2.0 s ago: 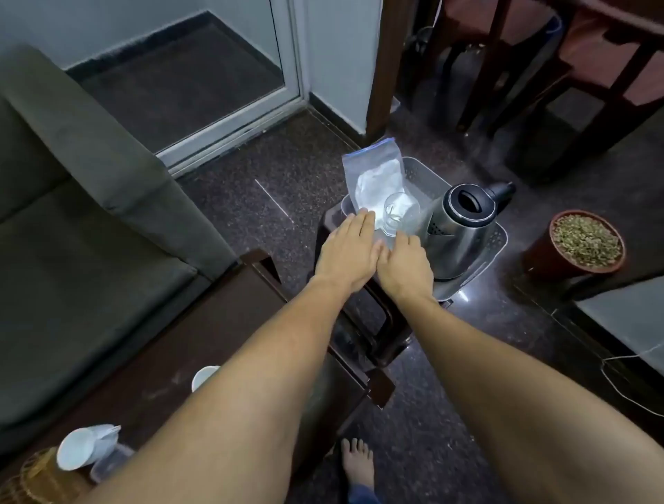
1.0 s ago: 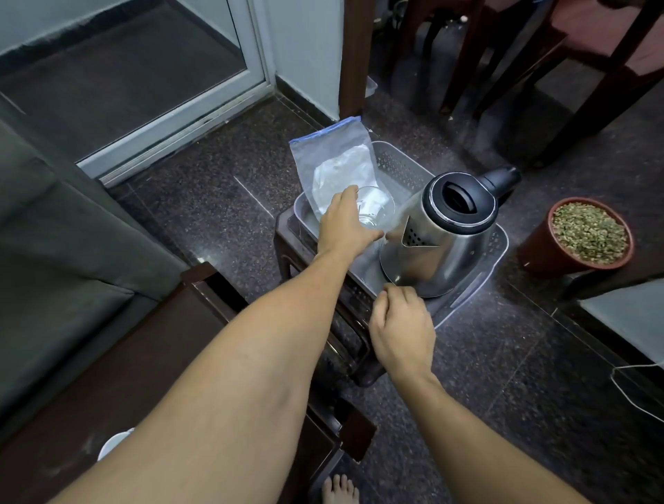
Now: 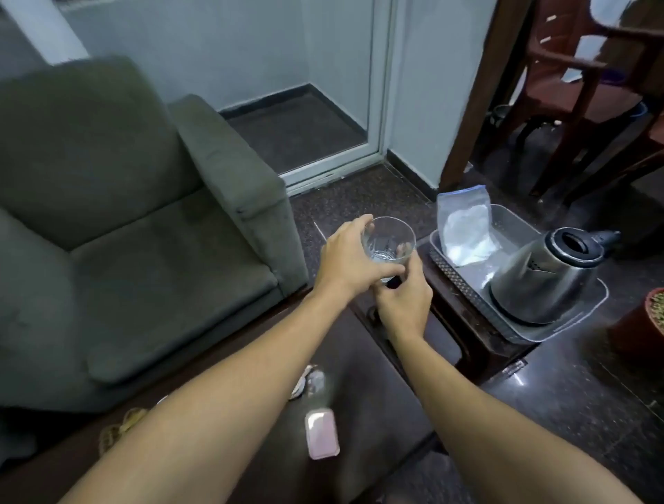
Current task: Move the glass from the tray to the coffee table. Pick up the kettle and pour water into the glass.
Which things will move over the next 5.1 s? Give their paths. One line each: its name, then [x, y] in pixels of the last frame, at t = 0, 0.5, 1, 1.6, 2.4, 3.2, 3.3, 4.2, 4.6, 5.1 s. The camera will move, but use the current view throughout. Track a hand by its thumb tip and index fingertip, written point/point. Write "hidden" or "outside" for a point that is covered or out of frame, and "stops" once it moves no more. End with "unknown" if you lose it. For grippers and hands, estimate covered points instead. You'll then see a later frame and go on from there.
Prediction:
clear drinking glass: [388, 244] [229, 344] [210, 410] [235, 421] [240, 418] stops
steel electric kettle with black handle: [550, 275] [550, 275] [550, 275] [550, 275] [550, 275] [550, 275] [550, 275] [546, 270] [527, 273] [524, 272]
left hand: [407, 269]/[371, 214] [235, 369]/[195, 329] [196, 444]/[177, 415] [207, 463]/[206, 430] [208, 469]/[211, 428] [294, 326]/[298, 298] [330, 299]/[334, 274] [589, 272]/[581, 256] [568, 290]/[538, 272] [565, 285]/[525, 266]
right hand: [372, 278]/[395, 247] [206, 369]/[246, 332] [206, 437]/[224, 398] [227, 447]/[243, 411] [235, 449]/[250, 405] [329, 325]/[331, 306] [373, 299]/[371, 281] [661, 249]/[637, 243] [623, 260]/[622, 229] [604, 257]/[610, 229]

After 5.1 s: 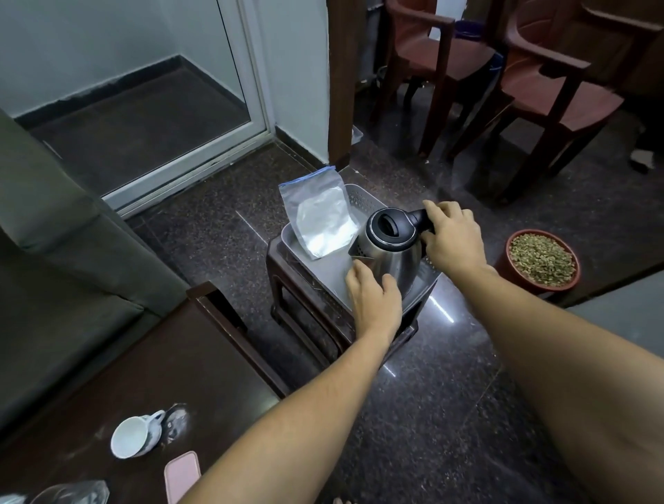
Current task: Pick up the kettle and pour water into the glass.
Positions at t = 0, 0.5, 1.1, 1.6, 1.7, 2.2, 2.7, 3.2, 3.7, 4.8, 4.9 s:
steel electric kettle with black handle: [389, 247] [373, 255] [368, 255] [367, 255] [368, 255] [351, 233] [162, 248] outside outside outside outside
left hand: [385, 274]/[355, 258] [349, 258]/[339, 234] [332, 242]/[343, 251] [334, 238]/[339, 234] [336, 238]/[341, 234] [311, 214]/[329, 216] [71, 227]/[100, 205] outside outside outside outside
right hand: [426, 233]/[429, 203] [401, 250]/[422, 235] [385, 270]/[390, 276] [383, 270]/[392, 276] [384, 269]/[389, 272] [377, 243]/[385, 250] [191, 258]/[226, 266] outside outside outside outside

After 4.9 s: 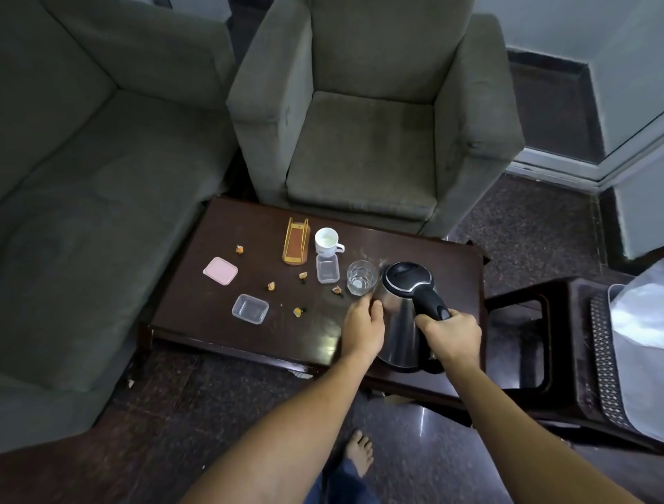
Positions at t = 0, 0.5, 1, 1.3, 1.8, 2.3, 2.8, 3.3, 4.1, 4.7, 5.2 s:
steel electric kettle with black handle: [406, 315] [395, 315] stops
left hand: [376, 301]/[375, 292] [366, 299]/[367, 296] [364, 299]/[366, 298] [365, 298]/[367, 298] [365, 299]/[369, 301] [366, 300]/[370, 304] [363, 300]/[368, 305] [364, 299]/[368, 304] [366, 297]/[371, 302] [372, 302]/[375, 306] [387, 305]/[393, 311]
right hand: [421, 320]/[427, 330] [409, 312]/[414, 321] [403, 309]/[410, 318] [402, 305]/[410, 315] [401, 304]/[409, 313] [401, 302]/[411, 310] [397, 300]/[405, 310] stops

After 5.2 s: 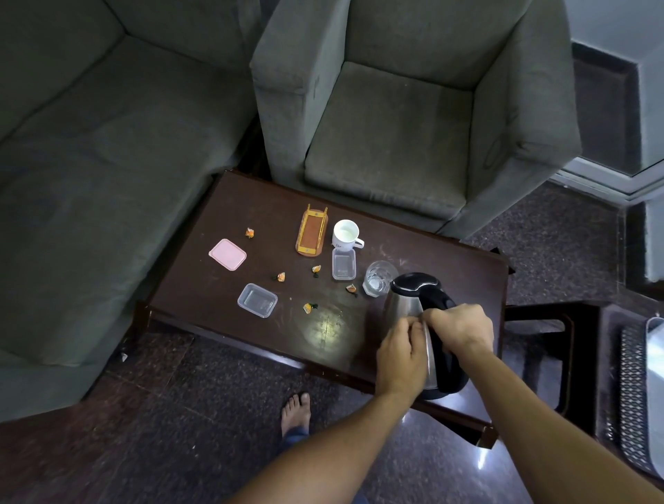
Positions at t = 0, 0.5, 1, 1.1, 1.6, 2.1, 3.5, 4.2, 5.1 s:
left hand: [417, 323]/[421, 329] [375, 334]/[380, 337] [377, 331]/[375, 324] [379, 332]/[377, 325] [380, 336]/[385, 334] [382, 337]/[389, 339] stops

